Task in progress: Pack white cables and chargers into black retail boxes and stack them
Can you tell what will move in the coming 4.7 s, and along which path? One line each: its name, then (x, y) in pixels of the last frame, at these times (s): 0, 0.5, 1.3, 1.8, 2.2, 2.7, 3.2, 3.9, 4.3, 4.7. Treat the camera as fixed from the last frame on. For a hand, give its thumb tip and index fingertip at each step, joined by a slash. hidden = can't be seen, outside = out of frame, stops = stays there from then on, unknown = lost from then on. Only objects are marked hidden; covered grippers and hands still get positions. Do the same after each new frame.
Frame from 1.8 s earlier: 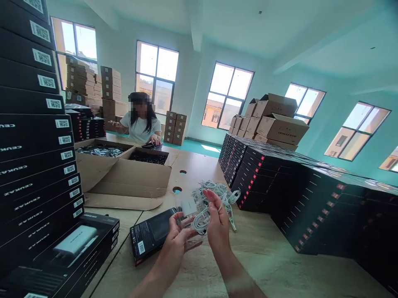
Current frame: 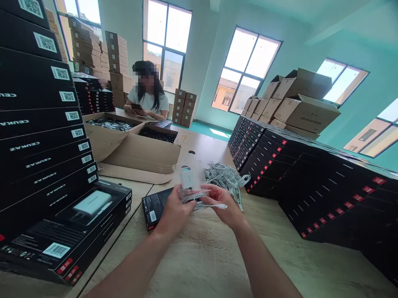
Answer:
coiled white cable: (195, 200) (197, 201) (187, 203) (194, 212) (193, 216) (188, 214) (190, 211) stops
clear tray with white charger: (191, 186) (191, 185) (180, 188) (189, 196) (192, 199) (185, 197) stops
left hand: (200, 200)/(194, 185) (200, 196)/(194, 184) (188, 189)/(178, 169) (198, 200)/(190, 175) (199, 201)/(198, 185) (189, 198)/(191, 180) (187, 200)/(192, 178) (188, 201)/(190, 176) (185, 197)/(188, 171) (185, 199)/(190, 173)
right hand: (202, 197)/(199, 188) (202, 192)/(198, 185) (205, 187)/(208, 190) (202, 186)/(203, 179) (203, 191)/(195, 184) (198, 198)/(192, 180) (199, 206)/(189, 182) (199, 195)/(191, 180) (202, 195)/(200, 174) (196, 205)/(189, 187)

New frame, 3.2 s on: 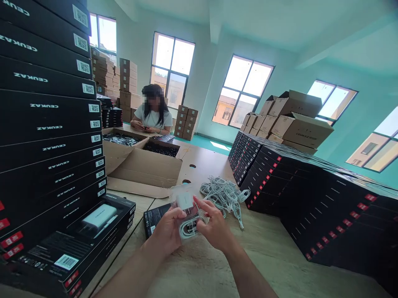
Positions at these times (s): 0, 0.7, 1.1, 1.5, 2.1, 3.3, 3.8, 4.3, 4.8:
coiled white cable: (191, 226) (191, 226) (190, 222) (189, 225) (198, 245) (202, 199) (200, 206) hidden hidden
clear tray with white charger: (187, 210) (188, 210) (186, 207) (186, 208) (199, 225) (214, 192) (211, 192) (212, 201) (205, 207)
black retail box: (155, 221) (155, 221) (155, 221) (155, 221) (155, 221) (186, 211) (199, 210) (205, 223) (203, 227)
left hand: (188, 214)/(194, 193) (189, 215)/(192, 191) (187, 211)/(190, 185) (187, 213)/(192, 188) (197, 221)/(205, 202) (188, 218)/(191, 185) (195, 223)/(193, 183) (203, 226)/(188, 188) (194, 216)/(197, 195)
right hand: (200, 221)/(191, 196) (200, 209)/(192, 194) (203, 209)/(201, 189) (197, 219)/(191, 202) (212, 211)/(207, 189) (230, 191)/(231, 176) (231, 194)/(223, 185) (222, 200)/(214, 195) (218, 198)/(214, 199)

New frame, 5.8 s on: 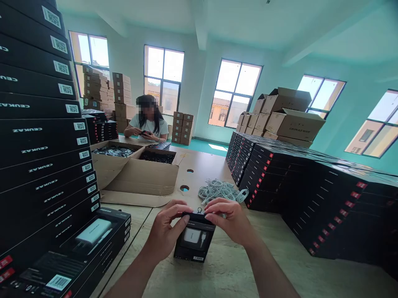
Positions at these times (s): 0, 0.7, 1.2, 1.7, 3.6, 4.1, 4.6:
clear tray with white charger: (193, 238) (193, 227) (188, 219) hidden hidden hidden hidden
black retail box: (194, 238) (193, 232) (183, 236) (82, 246) hidden (96, 225) (96, 225)
black retail box: hidden hidden hidden hidden outside (207, 234) (193, 218)
left hand: (187, 214)/(193, 214) (186, 210)/(187, 200) unknown
right hand: (204, 217)/(202, 215) (208, 216)/(203, 207) (207, 205)/(204, 201) (114, 212)/(123, 204) outside (205, 275)/(199, 255) (192, 242)/(199, 217)

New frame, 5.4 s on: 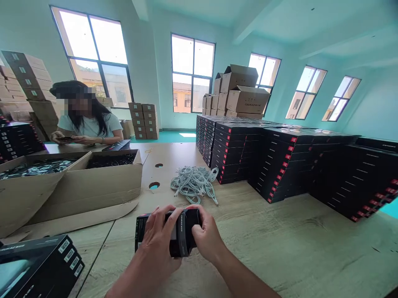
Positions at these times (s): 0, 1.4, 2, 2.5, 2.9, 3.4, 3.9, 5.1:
black retail box: (168, 233) (122, 242) stops
clear tray with white charger: hidden (178, 254) (172, 267) stops
coiled white cable: hidden hidden (217, 181) (162, 209) (162, 212) (158, 212) (164, 207) (166, 210)
left hand: (172, 243)/(183, 210) (175, 250)/(188, 220) (167, 213)/(170, 215) (152, 210)/(156, 216) (153, 221)/(156, 214) (149, 219)/(156, 214) (154, 212)/(158, 230) (159, 211)/(163, 220)
right hand: (194, 230)/(185, 211) (191, 218)/(193, 225) (226, 187)/(223, 188) (172, 201)/(176, 184) (170, 201)/(170, 203) (162, 203)/(163, 201) (171, 196)/(170, 193) (174, 192)/(180, 193)

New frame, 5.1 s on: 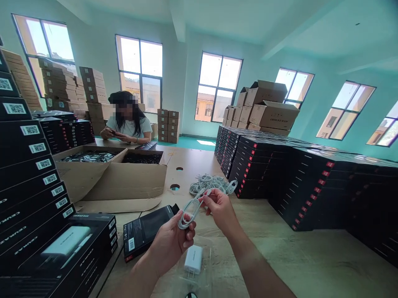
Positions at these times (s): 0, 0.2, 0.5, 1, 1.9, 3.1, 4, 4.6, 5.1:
clear tray with white charger: (193, 267) (193, 267) (193, 267) (193, 267) (193, 267) (176, 206) (182, 210) (180, 210) (174, 219)
coiled white cable: (191, 210) (192, 209) (191, 212) (189, 217) (209, 217) (190, 216) (192, 223) (188, 222) (181, 228)
left hand: (184, 210)/(188, 219) (185, 210)/(188, 220) (188, 212)/(188, 222) (186, 212)/(189, 221) (198, 229)/(188, 242) (184, 211)/(180, 201) (188, 214)/(184, 205) (190, 221)/(186, 209) (178, 215)/(177, 201)
right hand: (201, 195)/(204, 197) (204, 193)/(206, 194) (203, 203)/(200, 205) (192, 205)/(193, 211) (218, 184)/(213, 207) (188, 211)/(188, 190) (190, 216)/(188, 202) (184, 217)/(185, 213) (190, 208)/(192, 205)

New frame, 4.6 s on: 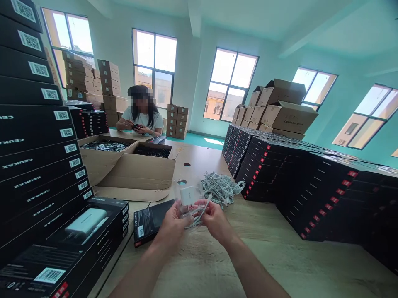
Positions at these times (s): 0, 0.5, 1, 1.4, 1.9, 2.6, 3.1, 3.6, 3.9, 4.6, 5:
black retail box: (152, 222) (152, 222) (152, 222) (152, 222) (152, 222) (152, 222) (152, 222) (152, 222) (159, 218) (184, 200) (185, 206)
clear tray with white charger: (189, 204) (183, 211) (186, 212) (190, 218) (184, 214) (183, 216) (182, 213) (188, 218) (210, 217) (221, 179) (209, 188)
coiled white cable: (196, 215) (189, 221) (191, 225) (192, 235) (187, 231) (189, 230) (188, 229) (189, 238) (208, 234) (207, 184) (199, 197)
left hand: (198, 214)/(194, 203) (188, 208)/(186, 194) (193, 211)/(191, 197) (197, 218)/(196, 205) (188, 212)/(187, 201) (186, 213)/(187, 199) (183, 211)/(186, 193) (189, 218)/(192, 202) (186, 199)/(178, 193) (191, 204)/(189, 178) (189, 217)/(188, 183)
right hand: (192, 211)/(193, 207) (198, 202)/(201, 200) (198, 202)/(200, 192) (200, 207)/(195, 201) (194, 215)/(190, 196) (198, 210)/(188, 196) (197, 208)/(192, 191) (198, 226)/(194, 197) (220, 192)/(214, 189) (235, 179)/(233, 168) (235, 179)/(222, 172)

